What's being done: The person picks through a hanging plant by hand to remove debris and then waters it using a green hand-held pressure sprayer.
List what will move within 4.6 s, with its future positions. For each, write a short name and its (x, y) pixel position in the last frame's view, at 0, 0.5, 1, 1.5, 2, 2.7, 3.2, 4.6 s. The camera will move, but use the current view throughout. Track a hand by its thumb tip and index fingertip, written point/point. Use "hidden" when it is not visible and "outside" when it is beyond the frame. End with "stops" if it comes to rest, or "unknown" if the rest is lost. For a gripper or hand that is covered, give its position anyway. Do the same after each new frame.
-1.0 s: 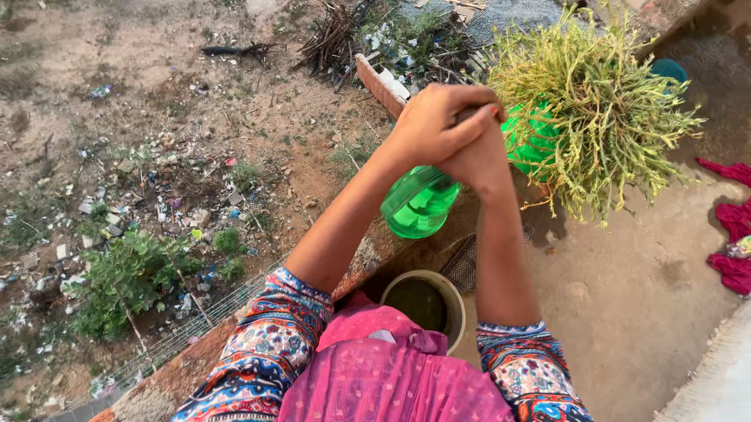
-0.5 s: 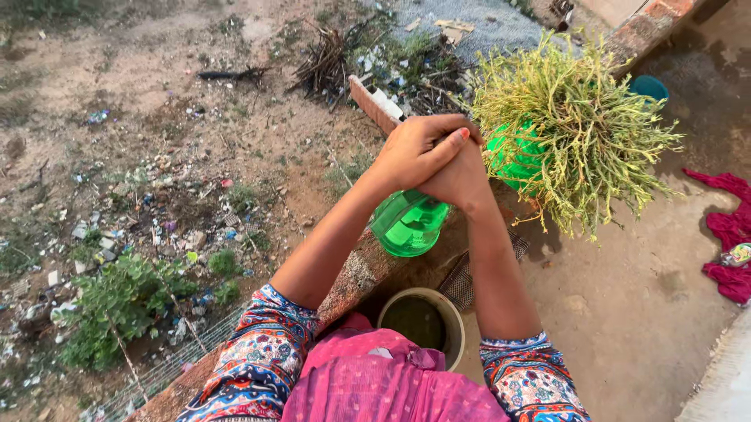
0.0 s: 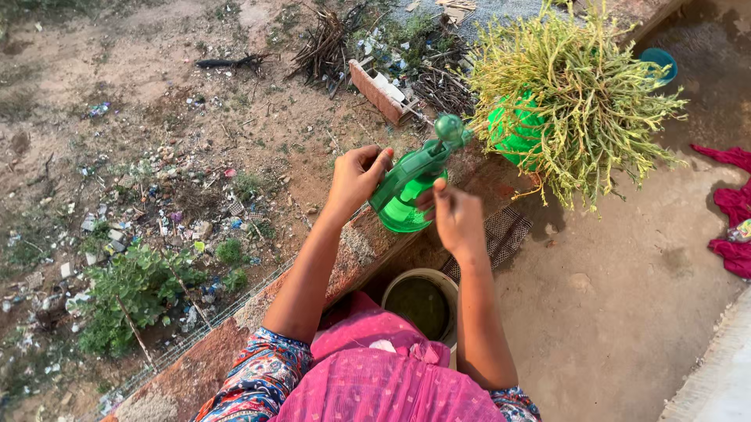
green pressure sprayer: (412, 190) (434, 200) (568, 261) (596, 247) (645, 192) (666, 162) (612, 146) (614, 106)
left hand: (388, 153)/(384, 168) (449, 199)/(440, 203) (501, 224)/(496, 218) (545, 215)/(542, 213) (607, 172)/(600, 169) (607, 176)/(582, 171) (555, 167)/(546, 162) (580, 144)/(559, 140)
right hand: (440, 179)/(425, 198) (470, 212)/(444, 206) (655, 257)/(603, 267) (705, 229)/(654, 250) (714, 164)/(686, 194) (688, 121)/(665, 151) (690, 91)/(662, 131) (661, 45)/(658, 72)

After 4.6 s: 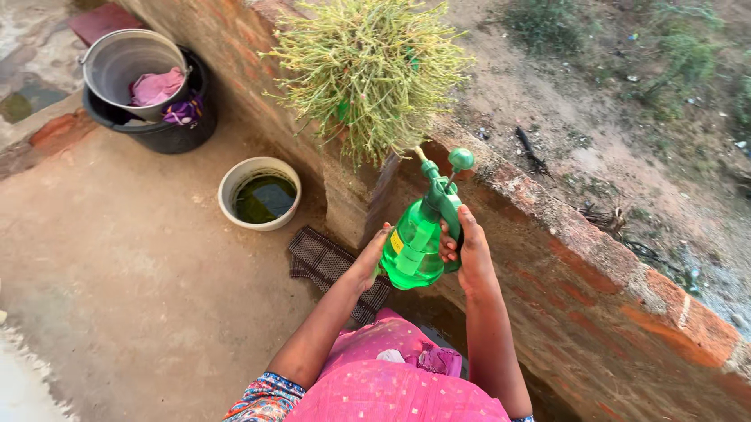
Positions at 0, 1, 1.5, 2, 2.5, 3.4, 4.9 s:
green pressure sprayer: (424, 233) (418, 246) (449, 288) (487, 418) outside outside (482, 406)
left hand: (390, 226)/(403, 227) (394, 230)/(402, 230) (430, 259)/(436, 263) (468, 374)/(471, 381) outside outside (489, 381)/(486, 412)
right hand: (465, 206)/(445, 229) (462, 223)/(433, 243) (498, 320)/(457, 310) outside outside outside (469, 394)/(462, 402)

